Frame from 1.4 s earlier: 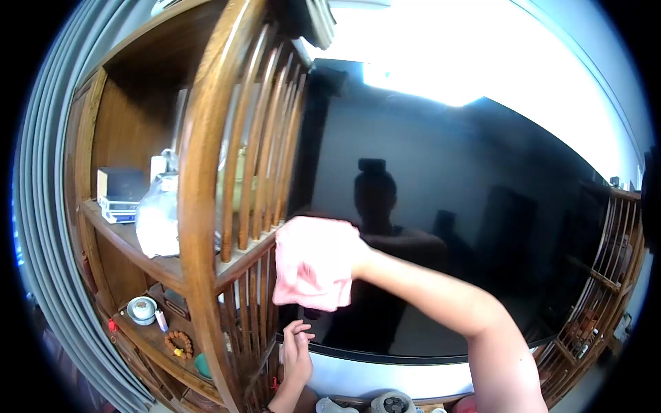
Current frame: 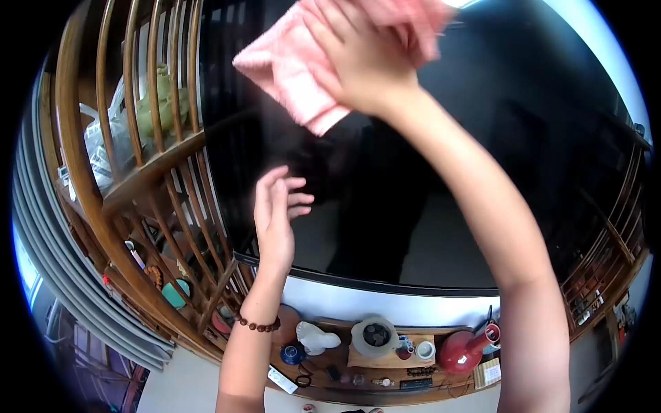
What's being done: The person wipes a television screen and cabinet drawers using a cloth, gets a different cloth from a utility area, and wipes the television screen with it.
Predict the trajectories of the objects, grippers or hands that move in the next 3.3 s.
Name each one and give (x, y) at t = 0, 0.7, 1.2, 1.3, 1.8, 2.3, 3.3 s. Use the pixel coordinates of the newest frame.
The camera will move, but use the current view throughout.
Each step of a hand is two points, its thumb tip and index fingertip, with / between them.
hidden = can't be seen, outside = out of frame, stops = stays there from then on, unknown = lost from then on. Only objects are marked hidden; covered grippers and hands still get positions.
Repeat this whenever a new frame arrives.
pink cloth: (325, 54) (364, 72) (370, 257) (364, 269) (421, 70) (392, 212) (459, 130)
left hand: (278, 185)/(287, 174) (300, 261)/(318, 256) (301, 277)/(317, 270) (307, 277)/(322, 271) (315, 266)/(331, 262) (336, 282)/(347, 282) (383, 275)/(388, 275)
right hand: (309, 72)/(304, 30) (352, 100)/(340, 60) (349, 277)/(329, 255) (346, 279)/(327, 258) (380, 130)/(360, 87) (385, 223)/(365, 197) (459, 164)/(440, 127)

